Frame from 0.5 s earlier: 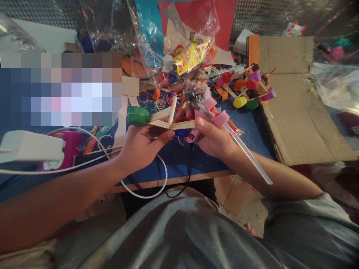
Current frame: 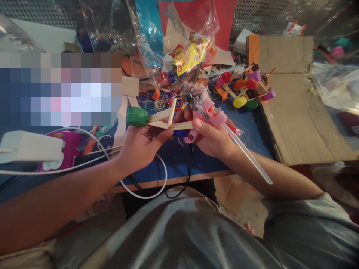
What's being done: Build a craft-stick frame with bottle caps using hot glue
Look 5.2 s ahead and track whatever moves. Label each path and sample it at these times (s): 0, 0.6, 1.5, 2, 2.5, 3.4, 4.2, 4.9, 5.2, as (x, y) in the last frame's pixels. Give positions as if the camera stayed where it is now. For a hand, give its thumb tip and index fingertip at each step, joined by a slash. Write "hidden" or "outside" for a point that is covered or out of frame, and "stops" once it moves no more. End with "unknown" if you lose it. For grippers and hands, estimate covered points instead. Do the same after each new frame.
craft-stick frame with green and blue bottle caps: (163, 122) (163, 122) (163, 123) (163, 123) (161, 122) (143, 108) (143, 108) (149, 112) (150, 113)
pink hot glue gun: (207, 114) (206, 114) (205, 114) (206, 114) (207, 112) (215, 98) (241, 107) (248, 114) (245, 113)
left hand: (182, 130)/(175, 131) (183, 131)/(174, 131) (184, 132)/(175, 131) (183, 129)/(174, 130) (181, 130)/(174, 128) (164, 115)/(158, 110) (164, 114)/(159, 113) (172, 122)/(164, 118) (172, 123)/(167, 119)
right hand: (192, 122)/(183, 122) (191, 122)/(181, 124) (190, 123)/(181, 121) (190, 123)/(181, 122) (201, 113)/(185, 119) (187, 122)/(195, 107) (232, 111)/(232, 110) (248, 118)/(249, 123) (244, 118)/(242, 118)

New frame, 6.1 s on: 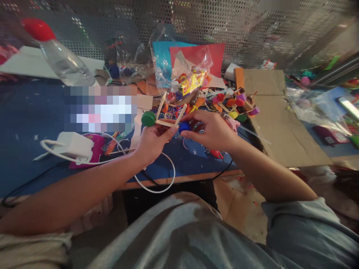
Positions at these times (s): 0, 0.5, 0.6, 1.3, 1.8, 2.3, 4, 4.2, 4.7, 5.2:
craft-stick frame with green and blue bottle caps: (167, 120) (173, 112) (173, 114) (168, 128) stops
long tan paper strip: hidden hidden hidden hidden hidden hidden (124, 79) (146, 63) (211, 82) (205, 120)
shorter tan paper strip: hidden hidden hidden hidden hidden hidden hidden (150, 52) (158, 84) (165, 113)
left hand: (182, 129)/(176, 125) (187, 136)/(183, 135) (192, 147)/(182, 148) (190, 150)/(189, 152) (190, 149)/(188, 151) (191, 148)/(187, 151) (189, 150)/(187, 153) (189, 150)/(186, 153) (190, 149)/(187, 152) (190, 150)/(186, 143)
right hand: (178, 135)/(179, 124) (183, 120)/(182, 113) (183, 122)/(182, 114) (179, 133)/(176, 127) (181, 128)/(180, 130) (187, 118)/(186, 122) (154, 92)/(149, 93) (171, 80)/(163, 78) (217, 97)/(216, 85) (216, 143)/(213, 147)

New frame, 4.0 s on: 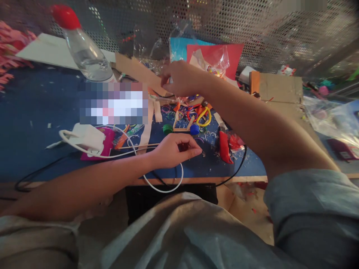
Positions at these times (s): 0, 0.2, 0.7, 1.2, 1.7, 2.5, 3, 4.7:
long tan paper strip: (140, 73) (167, 58) (231, 83) (226, 123) (195, 129) (202, 123) (209, 156) hidden
shorter tan paper strip: hidden (174, 47) (178, 79) (181, 111) (185, 141) (194, 73) (154, 67) (163, 95)
left hand: (202, 152)/(198, 154) (202, 152)/(197, 154) (203, 151)/(198, 153) (206, 152)/(198, 145) (205, 143)/(190, 150) (189, 129)/(183, 145) (198, 154)/(201, 151) (179, 124)/(169, 109)
right hand: (169, 89)/(163, 90) (189, 78)/(181, 75) (235, 99)/(237, 87) (236, 148)/(234, 151) (220, 146)/(211, 150) (199, 87)/(195, 92) (161, 82)/(160, 80) unknown

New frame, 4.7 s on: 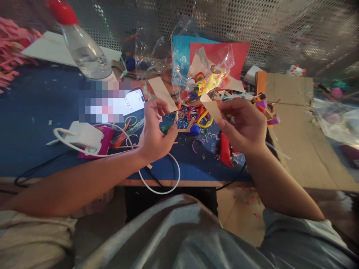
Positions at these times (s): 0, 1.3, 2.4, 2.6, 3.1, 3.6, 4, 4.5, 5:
craft-stick frame with green and blue bottle caps: (183, 129) (190, 133) (192, 136) (192, 136) (192, 131) (184, 127) (187, 121) (189, 120) (189, 119)
long tan paper strip: hidden (221, 113) (219, 112) (217, 112) (222, 110) (219, 115) (217, 113) (217, 127) (205, 141)
left hand: (178, 125)/(168, 109) (180, 136)/(182, 113) (188, 135)/(187, 126) (191, 132)/(188, 127) (193, 131)/(185, 127) (192, 129)/(183, 127) (190, 130)/(186, 126) (196, 134)/(187, 131) (194, 135)/(188, 131)

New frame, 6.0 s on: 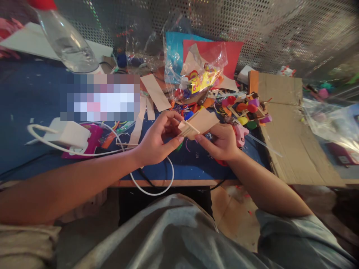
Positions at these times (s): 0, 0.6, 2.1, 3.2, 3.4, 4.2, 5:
craft-stick frame with green and blue bottle caps: (186, 125) (184, 125) (190, 113) (192, 113) (191, 113) stops
long tan paper strip: (201, 123) (196, 126) (190, 127) (192, 131) (191, 129) (191, 129) (190, 126)
left hand: (185, 141)/(181, 123) (187, 142)/(182, 128) (187, 141)/(186, 131) (189, 143)/(190, 135) (191, 142)/(190, 135) (188, 140)/(189, 135) (190, 137)/(189, 132)
right hand: (195, 137)/(199, 142) (191, 140)/(198, 145) (194, 136)/(192, 133) (192, 141)/(187, 121) (194, 140)/(187, 120) (194, 140)/(186, 125) (193, 139)/(187, 122)

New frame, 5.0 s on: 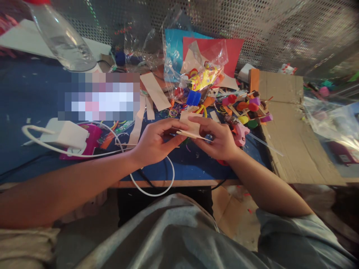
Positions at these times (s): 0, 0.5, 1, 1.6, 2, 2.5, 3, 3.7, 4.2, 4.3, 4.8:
craft-stick frame with green and blue bottle caps: (191, 110) (190, 110) (191, 110) (190, 110) (190, 109) (190, 109) (180, 114) (186, 125) stops
long tan paper strip: (190, 126) (190, 124) (191, 126) (189, 124) (189, 123) (189, 123) (176, 114) (189, 123) stops
left hand: (190, 137)/(189, 132) (191, 135)/(188, 131) (188, 137)/(189, 131) (189, 136)/(185, 130) (191, 136)/(184, 132) (190, 135)/(184, 132) (178, 125)/(176, 125) (190, 136)/(181, 134) (194, 139)/(184, 135) (194, 139)/(184, 135) (191, 139)/(183, 134)
right hand: (193, 139)/(187, 121) (191, 139)/(184, 125) (192, 139)/(185, 124) (191, 141)/(183, 123) (190, 141)/(182, 122) (189, 143)/(180, 125) (191, 141)/(186, 120) (190, 137)/(190, 136) (189, 138)/(193, 142) (189, 138)/(193, 142) (188, 139)/(190, 138)

